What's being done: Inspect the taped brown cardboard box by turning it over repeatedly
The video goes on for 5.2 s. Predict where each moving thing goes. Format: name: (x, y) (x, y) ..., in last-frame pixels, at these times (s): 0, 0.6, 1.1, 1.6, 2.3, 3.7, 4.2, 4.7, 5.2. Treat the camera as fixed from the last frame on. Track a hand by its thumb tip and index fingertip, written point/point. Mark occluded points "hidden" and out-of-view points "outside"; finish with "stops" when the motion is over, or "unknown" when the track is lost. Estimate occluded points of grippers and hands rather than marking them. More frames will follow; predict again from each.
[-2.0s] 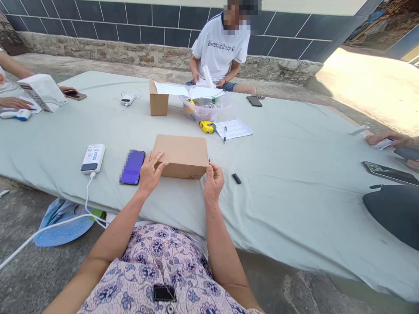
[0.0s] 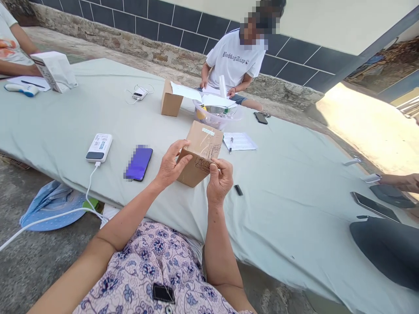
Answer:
taped brown cardboard box: (200, 154) (199, 153) (200, 153) (201, 155) (191, 154) (191, 167) (193, 168) (191, 167) (192, 165)
left hand: (191, 155)/(191, 142) (189, 154)/(192, 146) (189, 156)/(192, 147) (190, 151)/(191, 139) (181, 149)/(177, 140) (206, 200)/(205, 191) (205, 202)/(205, 195) (203, 199)/(203, 193) (201, 195)/(200, 191)
right hand: (214, 163)/(211, 161) (202, 159)/(208, 148) (199, 160)/(207, 148) (205, 164)/(208, 154) (209, 165)/(204, 155) (210, 159)/(210, 150) (204, 161)/(210, 158) (210, 159)/(209, 152) (221, 161)/(213, 151)

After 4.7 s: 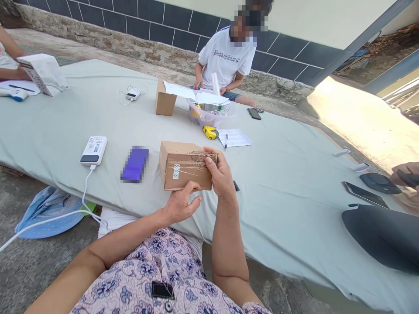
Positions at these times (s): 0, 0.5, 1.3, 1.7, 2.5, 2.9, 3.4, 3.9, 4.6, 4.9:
taped brown cardboard box: (187, 166) (189, 163) (187, 163) (187, 163) (185, 161) (186, 160) (183, 149) (181, 146) stops
black marker pen: hidden (211, 185) (213, 181) (235, 172) (248, 183) (236, 188) (215, 174) (211, 175) stops
phone with purple screen: (135, 164) (135, 164) (135, 164) (135, 164) (135, 164) (135, 164) (135, 164) (135, 164) (143, 165) (146, 167)
left hand: (200, 197)/(200, 191) (198, 193)/(197, 189) (197, 193)/(197, 188) (196, 191)/(195, 188) (193, 188)/(191, 187) (191, 186)/(190, 185) (187, 182)/(186, 174) (181, 174)/(181, 170) (133, 163)/(134, 166) (136, 165)/(137, 165)
right hand: (205, 156)/(204, 150) (216, 158)/(208, 149) (212, 173)/(208, 170) (234, 170)/(234, 159) (235, 172)/(231, 168) (228, 180)/(221, 173) (218, 180)/(211, 169) (214, 180)/(210, 168) (219, 177)/(218, 169) (221, 176)/(222, 168)

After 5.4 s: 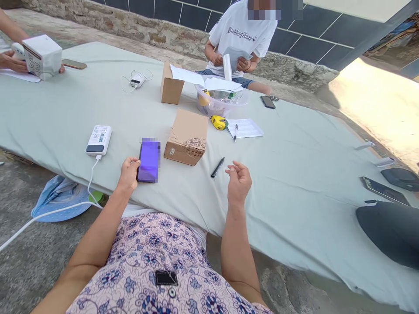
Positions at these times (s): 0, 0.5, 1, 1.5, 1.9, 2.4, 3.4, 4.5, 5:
taped brown cardboard box: (187, 138) (187, 138) (187, 138) (187, 138) (187, 138) (191, 137) (203, 150) (197, 160) (202, 154)
phone with purple screen: (149, 161) (177, 174) (183, 177) (138, 153) (136, 153) stops
left hand: (141, 161)/(137, 161) (166, 175)/(161, 172) (171, 177)/(166, 175) (130, 153)/(124, 153) (137, 153)/(132, 148) (173, 144)/(169, 135) (190, 157)/(177, 129) (178, 148)/(173, 144) (175, 148)/(169, 156)
right hand: (232, 169)/(230, 163) (187, 196)/(185, 181) (182, 201)/(181, 186) (184, 199)/(181, 189) (189, 191)/(187, 182) (205, 158)/(205, 153) (221, 170)/(233, 148) (218, 164)/(217, 156) (210, 170)/(223, 155)

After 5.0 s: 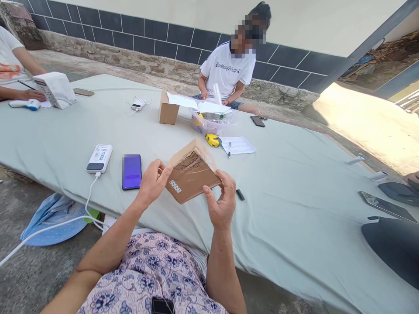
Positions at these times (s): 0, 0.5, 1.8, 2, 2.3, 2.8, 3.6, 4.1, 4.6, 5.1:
taped brown cardboard box: (193, 171) (195, 173) (199, 164) (199, 165) (198, 165) (195, 170) (195, 170) (194, 169) (188, 167) (182, 164)
right hand: (204, 186)/(215, 172) (198, 192)/(196, 188) (197, 192)/(215, 173) (200, 193)/(216, 174) (206, 194)/(214, 178) (207, 191)/(209, 179) (204, 193)/(204, 190) (203, 193)/(199, 191) (196, 192)/(201, 179) (194, 190)/(200, 179)

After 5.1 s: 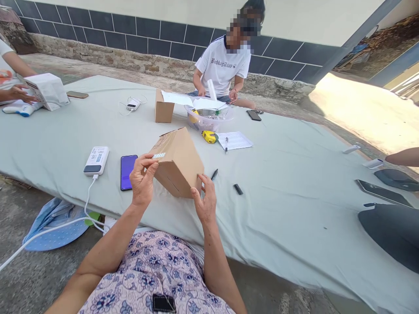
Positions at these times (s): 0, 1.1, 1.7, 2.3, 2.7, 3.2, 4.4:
taped brown cardboard box: (177, 162) (185, 172) (190, 171) (199, 173) (197, 170) (196, 170) (183, 178)
left hand: (157, 163)/(155, 163) (155, 162)/(155, 168) (153, 163)/(160, 167) (161, 168)/(166, 177) (184, 191)/(168, 157) (194, 196)/(177, 163) (164, 181)/(154, 150)
right hand: (192, 187)/(198, 176) (202, 187)/(204, 181) (210, 195)/(217, 176) (218, 194)/(222, 180) (203, 192)/(207, 178) (194, 194)/(199, 180) (214, 185)/(207, 178)

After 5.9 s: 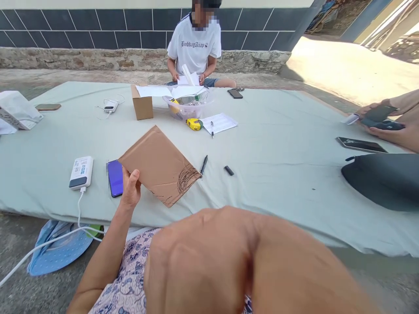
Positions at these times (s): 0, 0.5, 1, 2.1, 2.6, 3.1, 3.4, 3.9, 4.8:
taped brown cardboard box: (160, 166) (160, 167) (158, 161) (176, 175) (174, 175) (160, 170) (162, 167) (169, 167) (168, 171)
left hand: (138, 169)/(132, 154) (138, 169)/(136, 155) (135, 166)/(135, 161) (172, 180)/(156, 159) (168, 179)/(157, 166) unknown

